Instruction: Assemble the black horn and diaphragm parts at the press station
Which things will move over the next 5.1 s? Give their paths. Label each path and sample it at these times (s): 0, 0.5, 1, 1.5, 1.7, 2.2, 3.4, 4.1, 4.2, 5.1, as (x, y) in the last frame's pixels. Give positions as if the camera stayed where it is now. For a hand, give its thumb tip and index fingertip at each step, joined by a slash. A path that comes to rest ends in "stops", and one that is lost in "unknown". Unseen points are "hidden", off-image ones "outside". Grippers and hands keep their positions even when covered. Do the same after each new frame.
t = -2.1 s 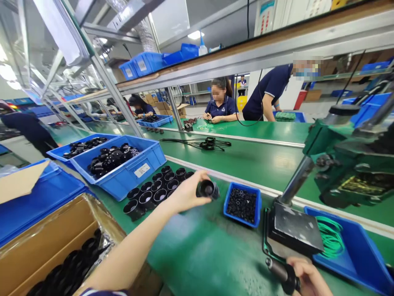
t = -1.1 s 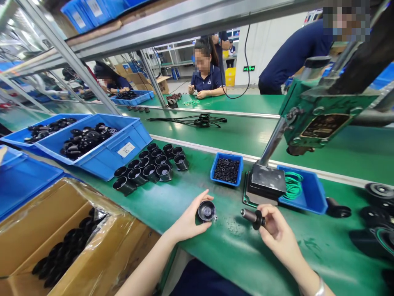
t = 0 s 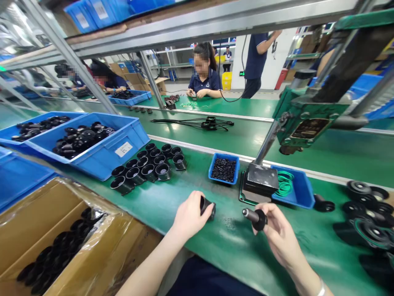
black cylindrical horn housing: (207, 208) (227, 221) (242, 222) (247, 224) (248, 224) (247, 222) (248, 223) (248, 223) (247, 223) (252, 222)
shaft with black diaphragm disc: (255, 218) (243, 229) (248, 222) (249, 223) (249, 224) (249, 221) (249, 222) (249, 221) (249, 222) (252, 220)
green rubber O-ring: hidden hidden hidden hidden hidden hidden hidden (289, 182) (288, 182) (254, 215)
left hand: (210, 205)/(206, 203) (226, 215)/(226, 211) (251, 236)/(250, 215) (253, 235)/(250, 213) (252, 238)/(249, 212) (251, 235)/(248, 212) (252, 236)/(248, 211) (250, 233)/(248, 210) (250, 233)/(248, 210) (245, 216)/(247, 219)
right hand: (261, 221)/(261, 216) (239, 234)/(246, 226) (258, 227)/(253, 220) (235, 213)/(227, 195) (281, 218)/(260, 217) (319, 220)/(305, 234) (297, 183)/(296, 187) (297, 185)/(296, 187) (298, 185)/(295, 186) (265, 225)/(262, 224)

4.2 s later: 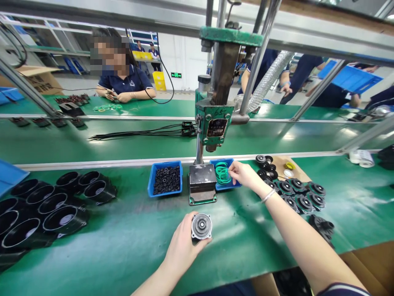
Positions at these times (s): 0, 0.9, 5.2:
green rubber O-ring: (224, 173) (202, 220) hidden
left hand: (205, 236)/(199, 215) (194, 226)/(197, 227) unknown
right hand: (231, 172)/(229, 174) (213, 223)/(211, 223) (248, 176)/(248, 170)

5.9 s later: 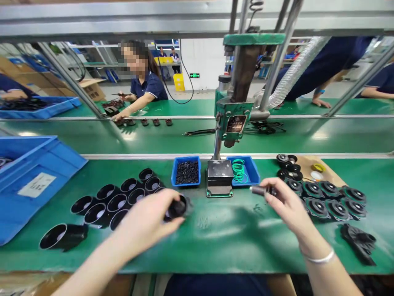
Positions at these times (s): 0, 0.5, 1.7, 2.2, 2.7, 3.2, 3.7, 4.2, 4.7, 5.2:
black cylindrical horn housing: (178, 207) (213, 213) (213, 213) (213, 213) (213, 213) (216, 216) (218, 219) (213, 215) (216, 216) (226, 214)
shaft with black diaphragm disc: (265, 191) (229, 224) (226, 205) (231, 203) (225, 216) (233, 216) (249, 210) (249, 212) (241, 225) (243, 215)
small black washer: hidden hidden hidden (214, 204) (215, 213) hidden hidden hidden hidden hidden
left hand: (176, 214)/(174, 200) (225, 234)/(224, 219) (194, 170)/(193, 168) (214, 199)/(212, 199) (215, 209)/(213, 216) (216, 212)/(211, 194) (216, 233)/(217, 195) (220, 225)/(211, 195) (214, 205)/(214, 208) (228, 219)/(224, 204)
right hand: (263, 193)/(261, 186) (233, 221)/(227, 212) (231, 209)/(234, 204) (236, 206)/(239, 201) (235, 227)/(236, 222) (240, 221)/(244, 216) (256, 215)/(258, 209) (255, 215)/(256, 211) (250, 227)/(249, 223) (243, 223)/(241, 217)

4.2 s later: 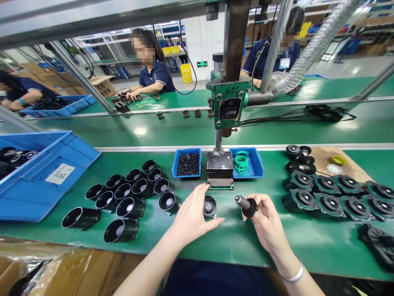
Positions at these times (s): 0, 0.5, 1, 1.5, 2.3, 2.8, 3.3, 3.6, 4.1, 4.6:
black cylindrical horn housing: (209, 207) (211, 208) (221, 207) (221, 207) (222, 207) (222, 207) (219, 203) (220, 203) (223, 206) (282, 226)
shaft with black diaphragm disc: (246, 206) (245, 216) (253, 206) (234, 203) (217, 201) (219, 201) (209, 190) (212, 190) (220, 195) hidden
green rubber O-ring: hidden hidden hidden hidden hidden (241, 167) (222, 201) (223, 206) (224, 209) hidden
left hand: (217, 217)/(209, 187) (209, 197)/(210, 200) (223, 212)/(221, 196) unknown
right hand: (252, 209)/(255, 205) (246, 221)/(246, 217) (238, 217)/(236, 211) (198, 216)/(192, 195) (256, 203)/(244, 209) (239, 169)/(244, 173) (229, 207)/(229, 207) (230, 216)/(231, 210) (228, 223)/(222, 217) (275, 230)/(275, 214)

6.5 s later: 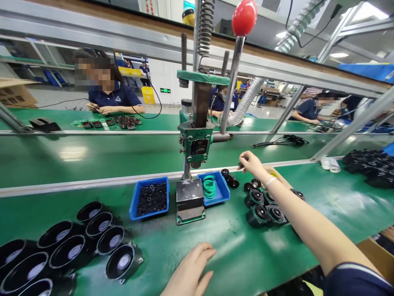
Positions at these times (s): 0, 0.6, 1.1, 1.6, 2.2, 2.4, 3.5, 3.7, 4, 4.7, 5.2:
black cylindrical horn housing: (124, 262) (124, 262) (124, 262) (124, 262) (124, 262) (124, 262) (124, 262) (123, 261) (160, 264) (159, 263) (159, 257)
shaft with black diaphragm disc: (242, 164) (189, 242) (191, 247) (192, 237) (197, 230) (195, 234) (201, 228) (200, 229) (198, 229) stops
left hand: (206, 273)/(217, 254) (183, 252)/(185, 242) (187, 252)/(190, 248) (166, 190)/(164, 184) (175, 229)/(175, 223) (183, 234)/(181, 233) (165, 256)/(160, 237) (134, 267)/(130, 271) (156, 281)/(160, 284) (163, 276)/(150, 230) (173, 253)/(151, 255)
right hand: (239, 159)/(238, 159) (196, 244)/(194, 231) (199, 251)/(197, 243) (200, 243)/(200, 232) (202, 237)/(206, 225) (202, 241)/(206, 230) (207, 237)/(211, 225) (204, 239)/(209, 226) (203, 236)/(207, 226) stops

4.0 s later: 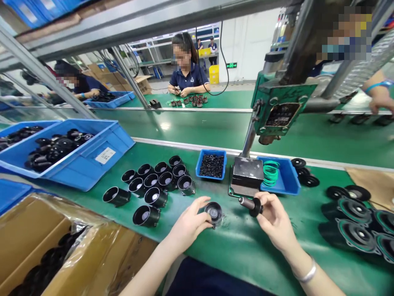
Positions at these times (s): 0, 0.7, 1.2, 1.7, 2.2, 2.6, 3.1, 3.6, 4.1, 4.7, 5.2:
black cylindrical horn housing: (213, 214) (213, 212) (212, 209) (213, 209) (229, 226) (235, 215) (238, 217) (241, 218) (240, 218) (238, 217) (239, 214)
shaft with black diaphragm disc: (251, 205) (251, 205) (250, 203) (259, 209) (246, 231) (256, 217) (248, 217) (242, 218) (241, 217) (240, 216) (239, 213)
green rubber O-ring: hidden hidden hidden hidden hidden hidden hidden hidden (274, 170) (274, 165) (241, 208)
left hand: (209, 223)/(212, 226) (214, 222)/(208, 187) (223, 212)/(207, 204) (216, 206)/(211, 204) (226, 217)/(227, 212) (237, 224)/(236, 204) (240, 228)/(242, 212) (243, 231)/(240, 206) (242, 229)/(238, 206) (242, 227)/(236, 205) (233, 212)/(235, 213)
right hand: (255, 213)/(262, 206) (254, 213)/(261, 205) (254, 212)/(261, 205) (264, 215)/(268, 208) (240, 237)/(248, 227) (255, 228)/(247, 222) (211, 215)/(208, 198) (294, 220)/(276, 224) (278, 171)/(277, 166) (286, 162)/(286, 166) (247, 218)/(247, 215)

